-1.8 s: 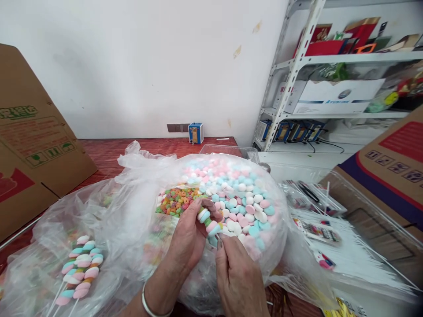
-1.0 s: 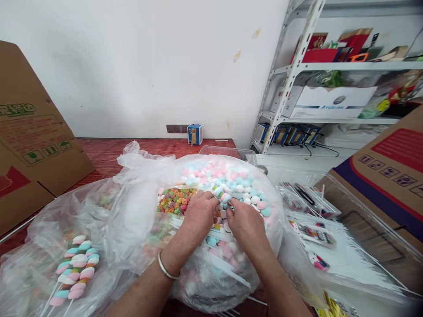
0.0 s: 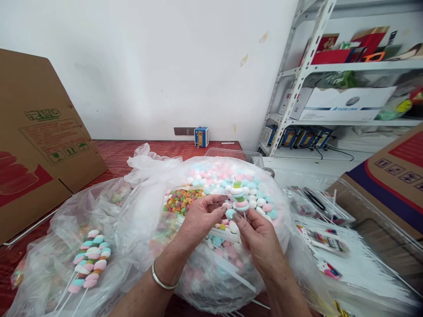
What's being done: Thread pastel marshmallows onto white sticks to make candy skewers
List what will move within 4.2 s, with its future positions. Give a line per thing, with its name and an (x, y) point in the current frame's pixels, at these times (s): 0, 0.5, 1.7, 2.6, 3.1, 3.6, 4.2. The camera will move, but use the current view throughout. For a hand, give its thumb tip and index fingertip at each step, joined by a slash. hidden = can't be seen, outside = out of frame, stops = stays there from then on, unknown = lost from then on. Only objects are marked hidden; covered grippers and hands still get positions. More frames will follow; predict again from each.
marshmallow candy skewer: (239, 197) (237, 199) (223, 225) (215, 223) (197, 232) (79, 250) (105, 272)
white stick threaded with candy: hidden hidden hidden hidden hidden (222, 233) (210, 218)
blue and pink marshmallow: (229, 212) (229, 214) (217, 202) (213, 203) (191, 210) (155, 232) (117, 255)
left hand: (230, 205)/(231, 199) (232, 211)/(234, 207) (220, 206)/(218, 198) (212, 193)/(217, 202) (182, 203)/(192, 205) (93, 245)/(94, 244) (173, 237)/(172, 225)
right hand: (235, 213)/(228, 206) (233, 215)/(227, 209) (228, 243)/(216, 252) (220, 242)/(213, 249) (205, 259)/(199, 239) (221, 232)/(218, 232) (222, 227)/(220, 232)

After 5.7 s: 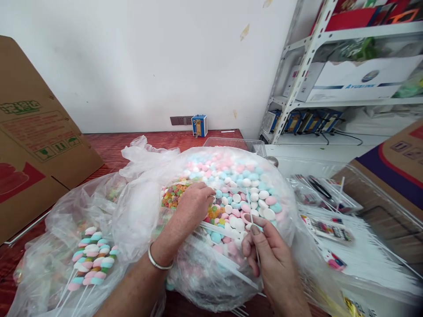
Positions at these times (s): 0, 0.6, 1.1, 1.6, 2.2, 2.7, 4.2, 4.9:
white stick threaded with candy: (253, 231) (266, 235) (275, 239) (275, 238) (284, 242) (287, 244) (237, 241) (211, 217)
blue and white marshmallow: hidden hidden hidden hidden (260, 202) (256, 198) (230, 220) (208, 214)
left hand: (212, 196)/(217, 200) (228, 199)/(234, 193) (239, 209)/(251, 204) (245, 202)/(245, 194) (257, 203)/(265, 202) (254, 203)/(260, 194) (229, 227)/(238, 218) (187, 193)/(191, 196)
right hand: (252, 224)/(244, 220) (264, 231)/(255, 225) (273, 235)/(261, 228) (274, 234)/(262, 227) (281, 238)/(270, 233) (283, 241)/(273, 229) (235, 243)/(229, 248) (213, 221)/(214, 232)

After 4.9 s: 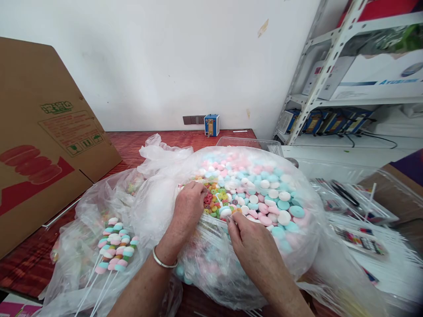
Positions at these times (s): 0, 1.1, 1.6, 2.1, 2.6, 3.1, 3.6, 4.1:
white stick threaded with candy: (228, 217) (228, 217) (226, 220) (242, 223) (315, 252) (313, 252) (310, 252) (286, 255)
blue and white marshmallow: (225, 213) (226, 212) (222, 215) (241, 216) (315, 244) (312, 243) (308, 244) (284, 247)
pink and white marshmallow: hidden hidden hidden hidden hidden hidden (282, 215) (267, 209)
gummy candy ring: hidden hidden (209, 196) (238, 208) (314, 232) (310, 230) (305, 231) (277, 233)
left hand: (203, 192)/(207, 194) (203, 191)/(210, 189) (205, 195)/(211, 192) (236, 205)/(240, 205) (275, 208)/(276, 209) (278, 215)/(282, 219) (276, 219)/(282, 216) (274, 213)/(268, 204)
right hand: (231, 220)/(232, 232) (231, 218)/(231, 232) (229, 223)/(231, 238) (246, 226)/(243, 239) (317, 258)/(307, 269) (313, 257)/(305, 267) (311, 260)/(303, 271) (286, 263)/(284, 280)

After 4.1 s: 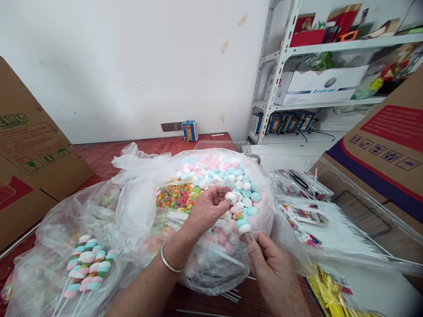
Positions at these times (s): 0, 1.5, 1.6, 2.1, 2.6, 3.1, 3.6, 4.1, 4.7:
white stick threaded with candy: (246, 232) (222, 218) (221, 218) (216, 220) (219, 216) (225, 225) (217, 221) (217, 218) (213, 219)
blue and white marshmallow: (244, 227) (220, 213) (219, 212) (213, 214) (218, 212) (217, 213) (216, 213) (215, 213) (212, 215)
pink and white marshmallow: (231, 198) (215, 201) (214, 200) (208, 202) (212, 200) (212, 200) (211, 200) (211, 200) (207, 202)
gummy candy ring: (239, 217) (218, 206) (217, 206) (210, 208) (215, 205) (214, 206) (214, 206) (213, 206) (210, 208)
left hand: (235, 200)/(232, 194) (192, 193)/(197, 192) (195, 193)/(197, 196) (203, 193)/(205, 191) (209, 194)/(208, 195) (226, 214)/(225, 207) (218, 208)/(214, 201) (188, 191)/(192, 193) (173, 189)/(179, 189)
right hand: (245, 238)/(246, 254) (222, 220)/(226, 235) (220, 219)/(225, 235) (217, 221)/(223, 236) (220, 232)/(217, 217) (217, 238)/(213, 224) (212, 224)/(209, 219) (215, 223)/(212, 233) (213, 224)/(209, 233)

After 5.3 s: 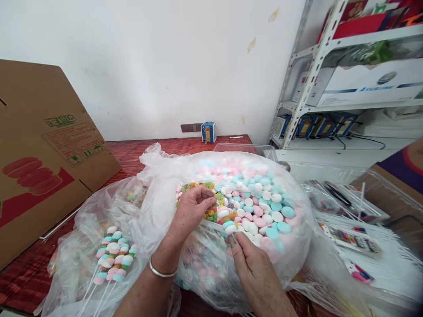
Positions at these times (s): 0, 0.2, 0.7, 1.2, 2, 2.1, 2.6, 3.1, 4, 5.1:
white stick threaded with candy: (231, 232) (234, 233) (238, 234) (243, 234) (279, 200) (286, 203) (276, 208) (256, 241) (258, 244) (252, 233)
blue and white marshmallow: (230, 228) (233, 228) (236, 229) (244, 232) (278, 195) (288, 199) (276, 203) (254, 238) (256, 242) (250, 231)
pink and white marshmallow: (223, 213) (226, 213) (230, 213) (243, 219) (273, 182) (287, 185) (277, 188) (246, 222) (248, 225) (244, 215)
pink and white marshmallow: hidden hidden hidden hidden (248, 199) (246, 199) (252, 208) (234, 196) (235, 201) (237, 203)
gummy candy ring: (226, 220) (229, 220) (233, 221) (250, 207) (276, 188) (288, 192) (277, 196) (250, 229) (251, 232) (247, 222)
gummy candy ring: (216, 199) (221, 203) (227, 206) (250, 195) (283, 179) (286, 178) (276, 181) (242, 213) (243, 216) (241, 209)
left hand: (217, 198)/(214, 197) (224, 203)/(221, 201) (228, 196)/(234, 204) (241, 204)/(253, 215) (253, 200)/(255, 195) (251, 197)/(251, 196) (265, 219)/(262, 205) (239, 200)/(238, 193) (240, 205)/(239, 194) (240, 209)/(243, 198)
right hand: (232, 240)/(227, 251) (235, 240)/(229, 249) (239, 244)/(234, 256) (247, 236)/(234, 236) (271, 205)/(269, 207) (270, 205)/(267, 205) (258, 209)/(255, 204) (256, 249)/(244, 257) (258, 248)/(248, 263) (249, 236)/(241, 244)

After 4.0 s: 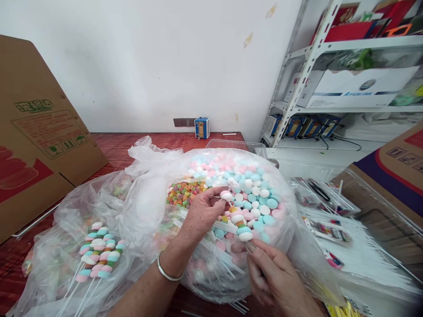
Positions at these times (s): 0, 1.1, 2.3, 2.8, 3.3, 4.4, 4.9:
white stick threaded with candy: (246, 237) (241, 227) (178, 250) (140, 247) (94, 244) stops
white stick: hidden hidden hidden hidden (208, 218) (211, 266) (251, 222)
blue and white marshmallow: (245, 234) (239, 224) hidden hidden hidden hidden hidden
pink and white marshmallow: (237, 218) (234, 209) hidden hidden hidden hidden hidden
pink and white marshmallow: (226, 195) (228, 197) (174, 227) (140, 227) (97, 226) stops
gummy candy ring: (241, 225) (237, 216) hidden hidden hidden hidden hidden
left hand: (230, 199)/(231, 189) (231, 203)/(234, 193) (129, 245)/(135, 214) unknown
right hand: (246, 240)/(236, 254) (238, 229)/(230, 237) (145, 289)/(143, 296) outside (217, 217)/(215, 224) (222, 247)/(209, 249) (250, 236)/(243, 220)

